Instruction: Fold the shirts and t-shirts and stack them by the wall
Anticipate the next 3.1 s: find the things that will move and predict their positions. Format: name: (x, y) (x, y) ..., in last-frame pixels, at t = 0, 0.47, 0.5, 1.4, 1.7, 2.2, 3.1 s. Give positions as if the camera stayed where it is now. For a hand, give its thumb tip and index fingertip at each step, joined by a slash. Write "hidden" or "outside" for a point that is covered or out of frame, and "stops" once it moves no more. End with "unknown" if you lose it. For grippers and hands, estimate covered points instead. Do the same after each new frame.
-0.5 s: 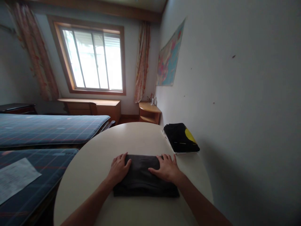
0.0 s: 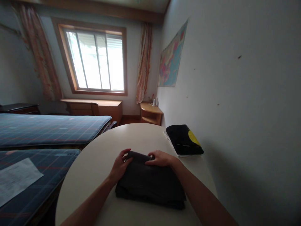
folded dark gray shirt: (150, 181) (167, 153) (168, 150) (183, 134) stops
left hand: (133, 158)/(130, 150) (129, 156)/(130, 153) (129, 156)/(131, 154) (133, 163)/(133, 155) (136, 166)/(135, 154) (141, 163)/(141, 152) unknown
right hand: (146, 165)/(147, 160) (160, 137)/(161, 135) (161, 134)/(162, 132) (180, 123)/(185, 121) (177, 131)/(183, 128) (161, 142)/(161, 136) (153, 164)/(156, 154)

